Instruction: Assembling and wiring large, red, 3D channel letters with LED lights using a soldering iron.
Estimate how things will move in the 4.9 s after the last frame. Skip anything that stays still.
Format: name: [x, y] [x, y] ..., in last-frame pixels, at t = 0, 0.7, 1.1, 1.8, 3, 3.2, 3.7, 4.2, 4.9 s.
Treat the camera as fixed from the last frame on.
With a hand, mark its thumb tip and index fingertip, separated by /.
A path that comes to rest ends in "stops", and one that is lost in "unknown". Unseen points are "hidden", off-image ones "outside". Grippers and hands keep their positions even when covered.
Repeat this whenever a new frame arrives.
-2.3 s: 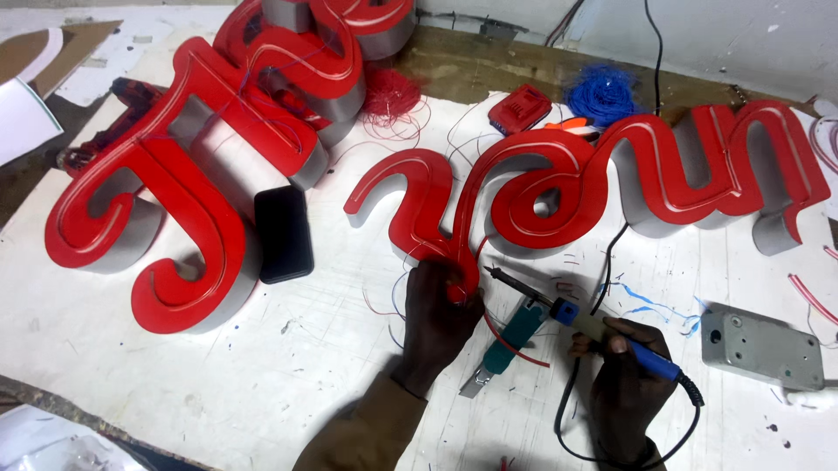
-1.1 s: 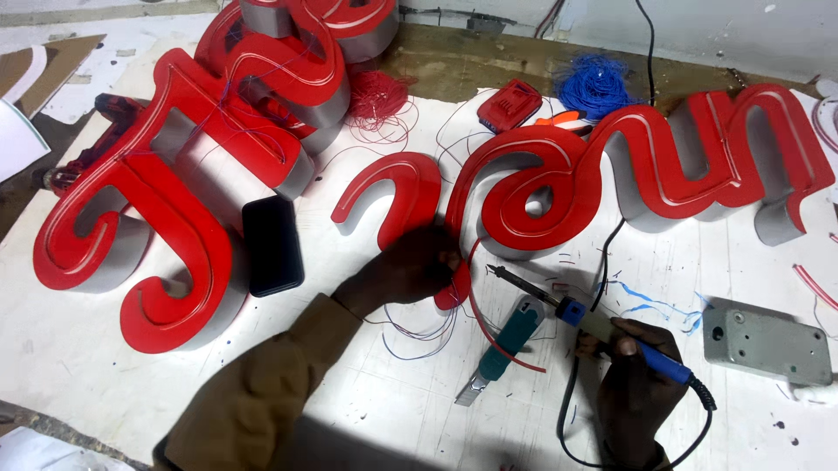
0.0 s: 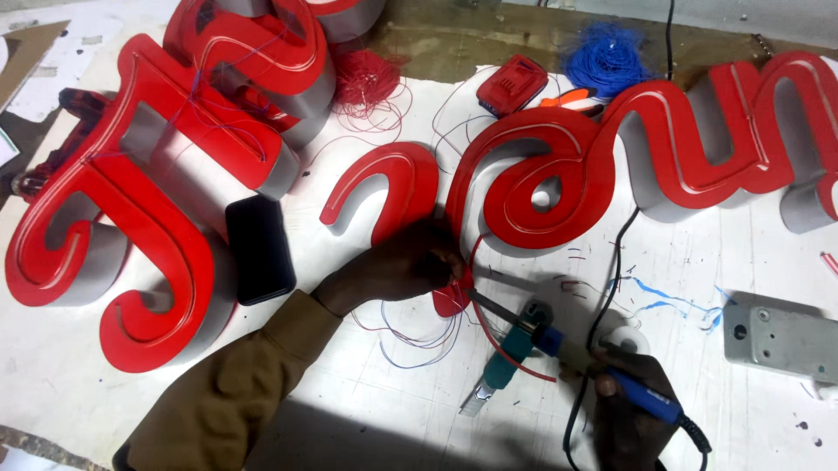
blue-handled soldering iron: [576, 357] [594, 350] [593, 355] [575, 370] [595, 335] [551, 294] [542, 283] [543, 272] [549, 282]
right hand: [607, 378]/[605, 358] [625, 388]/[627, 358] [629, 392]/[633, 367] [630, 419]/[612, 378] [493, 339]/[510, 338] [456, 331]/[487, 326] [476, 317]/[489, 306] [474, 303]/[482, 295] [471, 311]/[485, 295]

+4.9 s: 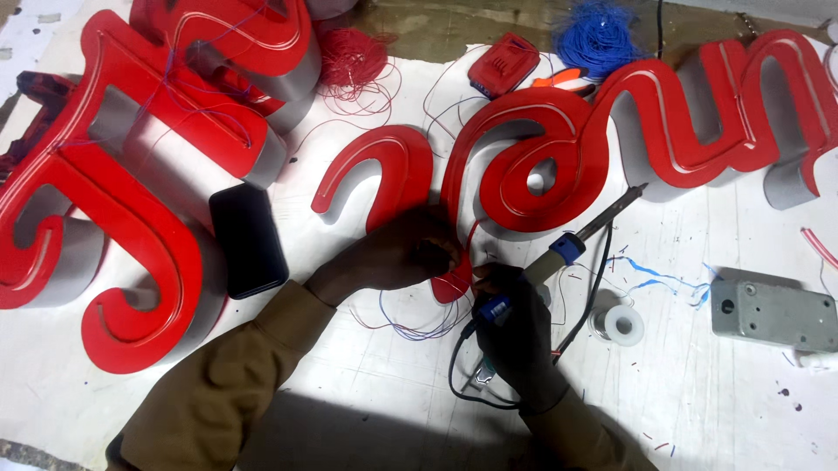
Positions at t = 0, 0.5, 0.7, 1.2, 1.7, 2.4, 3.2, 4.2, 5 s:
blue-handled soldering iron: [549, 264] [547, 260] [543, 264] [540, 261] [552, 267] [558, 263] [568, 262] [553, 257] [616, 282]
right hand: [471, 296]/[486, 280] [478, 288]/[486, 279] [478, 292]/[487, 276] [469, 298]/[484, 288] [472, 297]/[489, 284] [479, 296]/[499, 266] [486, 281]/[511, 257] [477, 291]/[500, 255] [638, 317]/[641, 272]

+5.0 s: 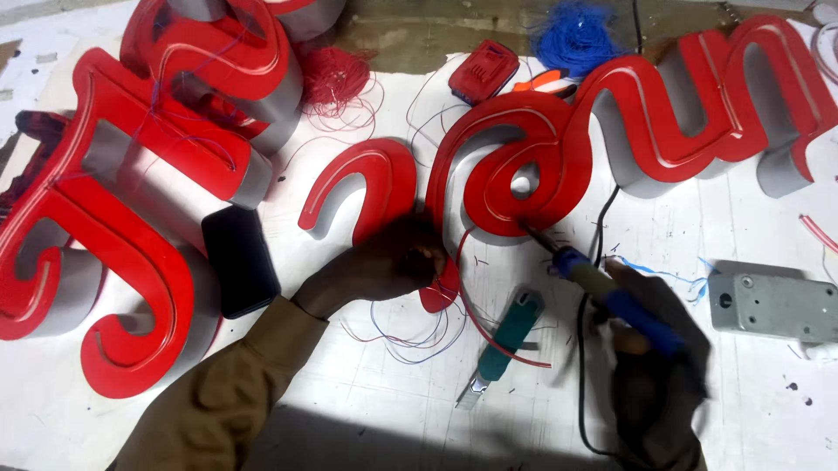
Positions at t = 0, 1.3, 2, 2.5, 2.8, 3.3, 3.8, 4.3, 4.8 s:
blue-handled soldering iron: [596, 283] [559, 313] [561, 313] [560, 315] [583, 326] [533, 287] [513, 266] stops
right hand: [618, 317]/[621, 271] [610, 319]/[593, 308] [611, 319]/[588, 303] [613, 324]/[596, 310] [645, 354]/[632, 337] [497, 325]/[500, 312] [470, 302]/[474, 300] [464, 301]/[473, 296] [466, 295]/[478, 289]

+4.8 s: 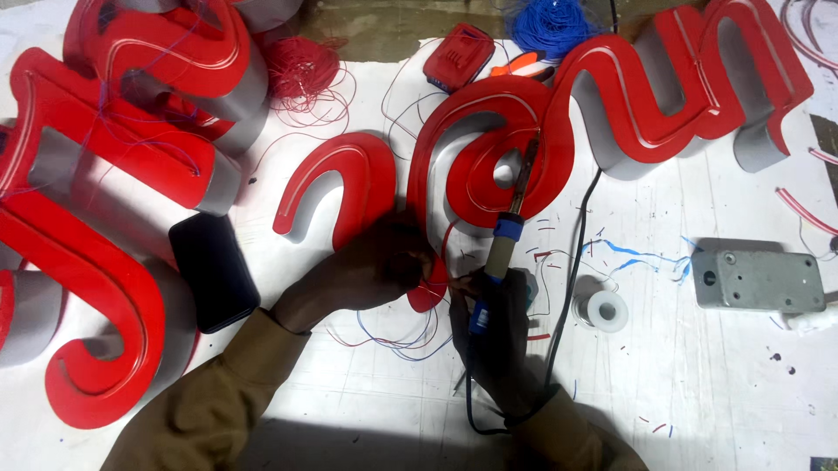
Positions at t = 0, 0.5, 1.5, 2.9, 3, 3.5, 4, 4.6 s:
blue-handled soldering iron: [500, 254] [503, 253] [496, 254] [530, 326] stops
right hand: [454, 290]/[465, 283] [455, 296]/[471, 281] [455, 300]/[463, 284] [578, 337]/[562, 326] [576, 336]/[562, 326] stops

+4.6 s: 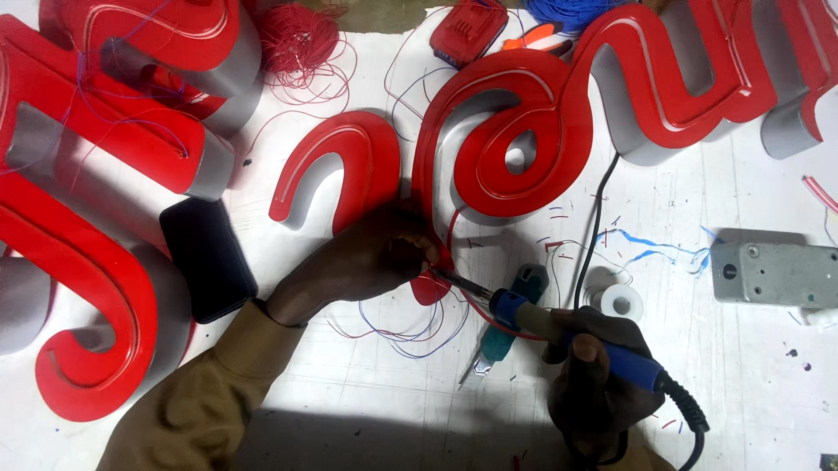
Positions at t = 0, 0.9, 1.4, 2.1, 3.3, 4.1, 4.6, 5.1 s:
blue-handled soldering iron: [540, 322] [541, 317] [540, 319] [537, 321] [735, 376] [703, 412] [727, 349] [795, 357]
right hand: [589, 338]/[580, 323] [591, 330]/[571, 316] [588, 334]/[572, 318] [583, 337]/[567, 320] [767, 373]/[721, 410] [696, 467]/[688, 438] [708, 383]/[720, 362] [765, 391]/[787, 365]

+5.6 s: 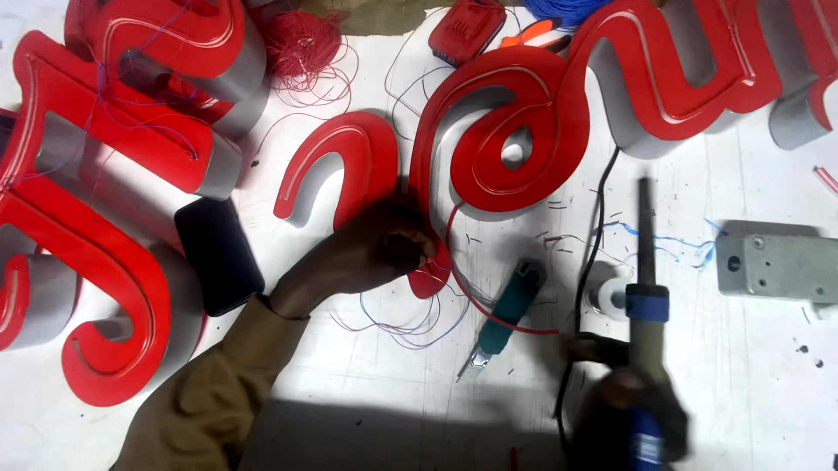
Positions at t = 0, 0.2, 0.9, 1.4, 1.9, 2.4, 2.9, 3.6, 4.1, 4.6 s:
blue-handled soldering iron: [646, 334] [583, 321] [521, 244] [515, 228] [508, 228] [493, 228] [487, 232] [545, 262] [585, 322] [553, 301]
thin red and blue lead wires: [401, 319] [401, 316] [405, 308] [403, 301] [406, 307] stops
right hand: [628, 379]/[586, 356] [535, 357]/[548, 336] [460, 286]/[484, 278] [469, 270]/[481, 251] [464, 271]/[470, 253] [458, 274]/[459, 260] [457, 288]/[457, 259] [511, 310]/[520, 279] [657, 336]/[630, 318] [601, 311]/[579, 299]

